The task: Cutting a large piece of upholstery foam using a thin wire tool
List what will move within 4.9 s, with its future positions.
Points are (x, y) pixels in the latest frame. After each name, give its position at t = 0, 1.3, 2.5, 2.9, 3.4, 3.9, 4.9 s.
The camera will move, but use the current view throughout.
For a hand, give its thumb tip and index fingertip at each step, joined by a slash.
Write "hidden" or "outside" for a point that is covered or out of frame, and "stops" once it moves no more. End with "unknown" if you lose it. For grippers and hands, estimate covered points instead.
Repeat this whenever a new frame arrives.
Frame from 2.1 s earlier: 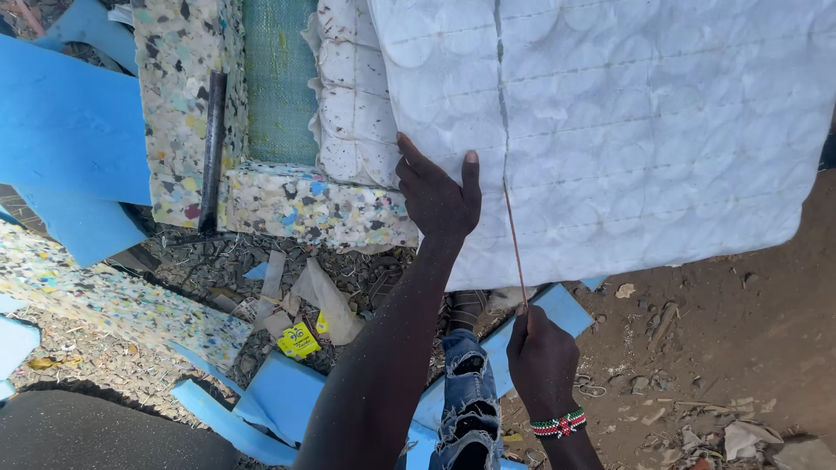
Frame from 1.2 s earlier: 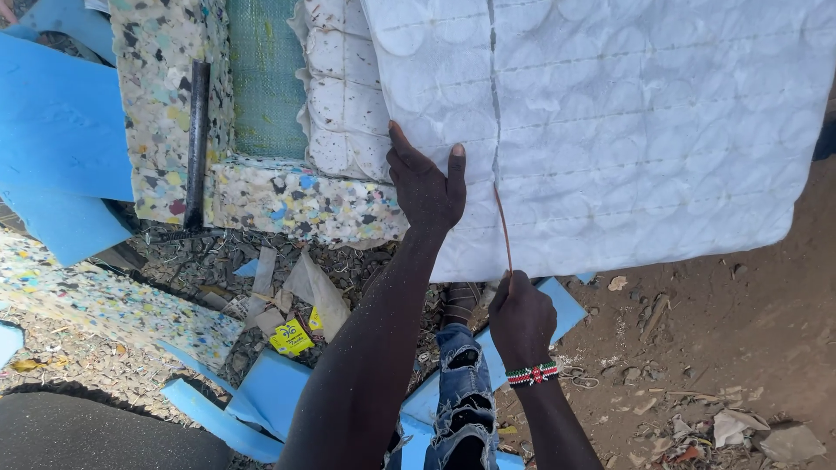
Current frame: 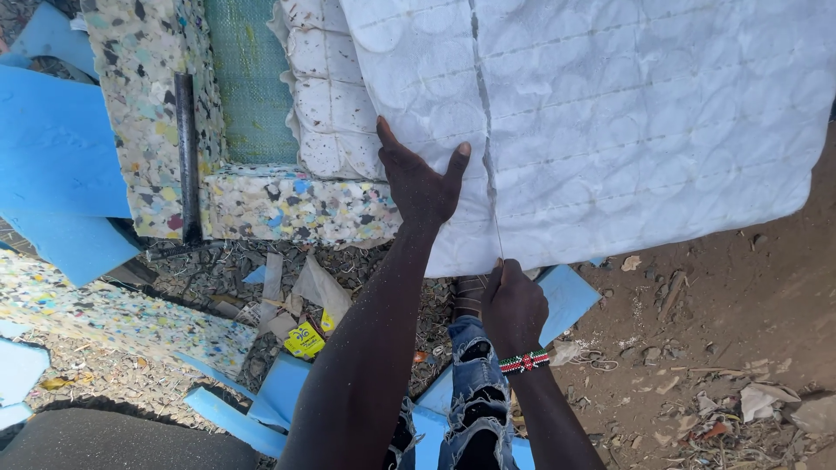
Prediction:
orange hacksaw blade: (499, 242) (502, 273) (497, 269) (505, 255) (506, 281) (500, 280) (499, 276)
right hand: (502, 264)/(499, 281) (501, 326)/(502, 340) (492, 316)/(488, 332) (501, 290)/(504, 318) (501, 335)/(501, 355) (496, 323)/(495, 343) (494, 318)/(491, 337)

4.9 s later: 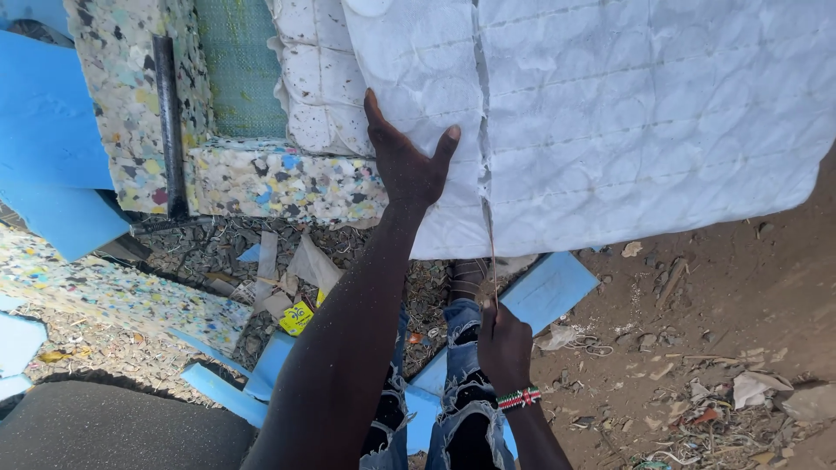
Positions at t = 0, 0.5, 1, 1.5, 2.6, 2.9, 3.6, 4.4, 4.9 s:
white fabric-covered pocket spring pad: (590, 55) (590, 47) (593, 47) (606, 23) outside outside (653, 39) (632, 13) (624, 9)
orange hacksaw blade: (494, 261) (497, 307) (499, 307) (681, 323) outside outside (716, 32) outside outside
left hand: (456, 128)/(369, 95) (454, 131)/(370, 94) (457, 133)/(376, 98) (452, 124)/(359, 89) (17, 22)/outside (187, 102)/(277, 42) (435, 62)/(372, 46) outside outside
right hand: (487, 304)/(484, 322) (492, 349)/(490, 373) (492, 347)/(491, 364) (652, 332)/(628, 324) outside outside (661, 94)/(664, 72) outside outside

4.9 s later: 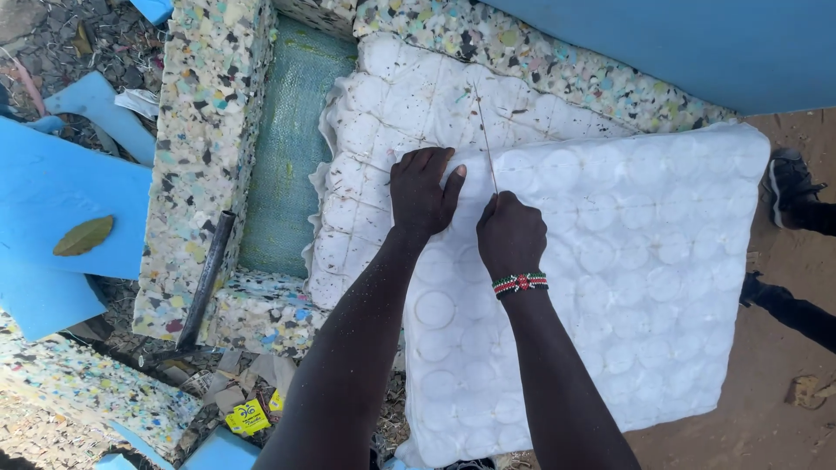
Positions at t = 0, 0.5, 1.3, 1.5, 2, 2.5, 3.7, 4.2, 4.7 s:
white fabric-covered pocket spring pad: (575, 290) (573, 281) (573, 284) (570, 284) (576, 280) (572, 277) (581, 276) (579, 275) (577, 267)
orange hacksaw blade: (489, 154) (489, 164) (500, 221) (497, 240) (492, 239) (500, 282) (496, 305) (485, 281) (485, 272)
left hand: (463, 166)/(453, 152) (459, 163)/(456, 152) (448, 160)/(452, 152) (444, 160)/(451, 151) (446, 160)/(451, 149) (439, 160)/(447, 148) (479, 235)/(493, 203) (478, 227)/(475, 207) (479, 220)/(470, 210)
right hand: (501, 198)/(498, 217) (500, 212)/(495, 232) (508, 261)/(506, 283) (503, 292)/(501, 314) (495, 279)/(494, 302) (503, 338)/(505, 360) (499, 362)/(497, 373) (489, 330)/(486, 337) (491, 316)/(489, 332)

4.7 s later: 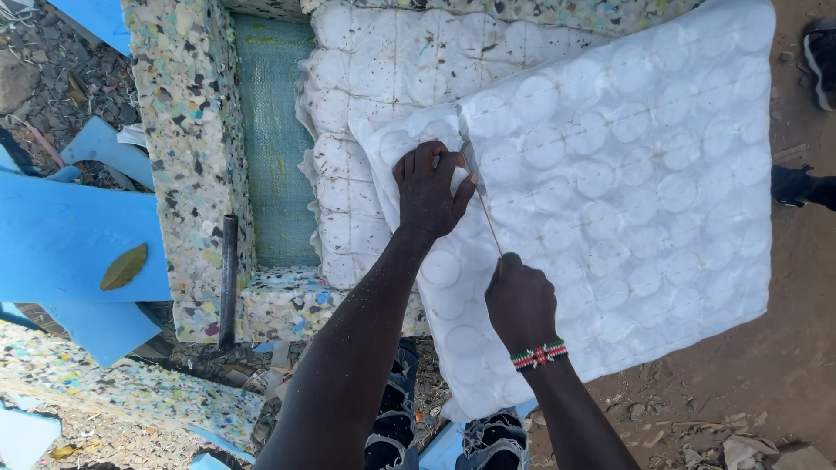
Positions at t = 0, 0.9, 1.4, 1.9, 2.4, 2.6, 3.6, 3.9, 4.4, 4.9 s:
white fabric-covered pocket spring pad: (581, 198) (582, 201) (575, 196) (576, 199) (584, 213) (583, 213) (566, 207) (568, 206) (571, 215) (576, 209)
orange hacksaw blade: (490, 225) (488, 218) (501, 244) (504, 264) (510, 278) (520, 272) (504, 260) (507, 266) (502, 255) (500, 257)
left hand: (471, 173)/(460, 165) (465, 172)/(458, 167) (465, 172)/(459, 166) (460, 176)/(457, 166) (461, 184)/(470, 188) (486, 222)/(472, 204) (474, 212)/(470, 202) stops
right hand: (503, 267)/(505, 283) (501, 247)/(502, 265) (514, 282)/(515, 298) (515, 321)/(519, 334) (520, 340)/(519, 336) (528, 333)/(521, 336) (526, 318)/(529, 338) (528, 322)/(532, 342) (511, 309)/(514, 327) (525, 312)/(524, 331)

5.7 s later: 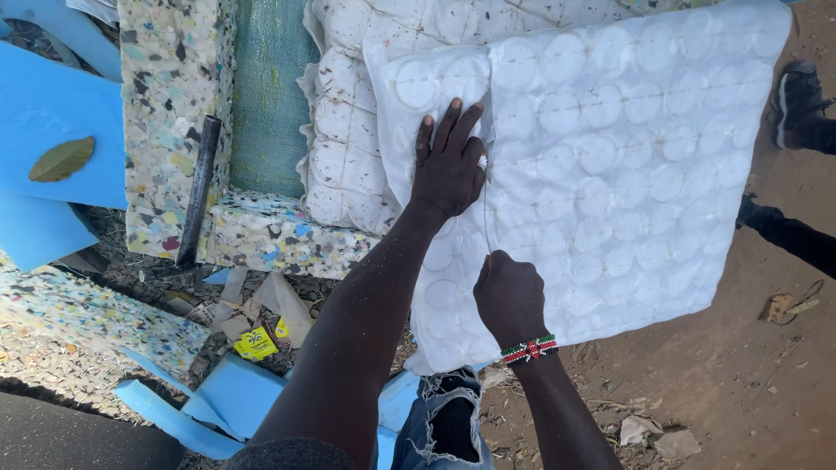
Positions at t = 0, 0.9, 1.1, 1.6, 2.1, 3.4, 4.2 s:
white fabric-covered pocket spring pad: (575, 176) (580, 183) (574, 183) (579, 195) (578, 190) (590, 190) (596, 190)
orange hacksaw blade: (486, 215) (499, 247) (493, 224) (500, 265) (492, 241) (494, 242) (551, 239)
left hand: (479, 160)/(475, 154) (477, 165)/(476, 159) (474, 168)/(473, 158) (468, 166)/(484, 169) (501, 181)/(487, 143) (504, 182)/(495, 148) (497, 179)/(492, 139)
right hand: (493, 262)/(494, 278) (505, 297)/(506, 314) (498, 261)/(499, 276) (505, 314)/(505, 328) (491, 281)/(492, 296) (496, 287)/(493, 307) (542, 245)/(524, 260)

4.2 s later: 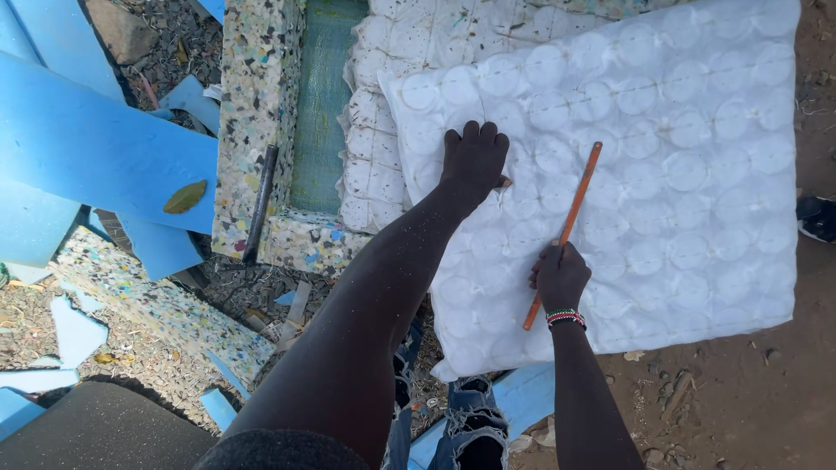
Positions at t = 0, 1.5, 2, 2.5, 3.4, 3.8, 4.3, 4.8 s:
white fabric-covered pocket spring pad: (607, 183) (590, 186) (583, 189) (586, 186) (593, 179) stops
orange hacksaw blade: (564, 235) (504, 228) (510, 246) (504, 218) (515, 265) (513, 263) (509, 253) (516, 278)
left hand: (506, 182)/(497, 146) (481, 206)/(503, 189) (485, 209)/(505, 189) (497, 194)/(511, 190) (509, 197)/(510, 197) (493, 199)/(499, 203) (489, 198)/(503, 199) (503, 217)/(501, 194)
right hand: (555, 241)/(540, 259) (512, 263)/(512, 279) (525, 296)/(526, 313) (512, 249)/(518, 258) (527, 316)/(531, 334) (520, 319)/(526, 342) (519, 310)/(522, 322) (525, 333)/(527, 349)

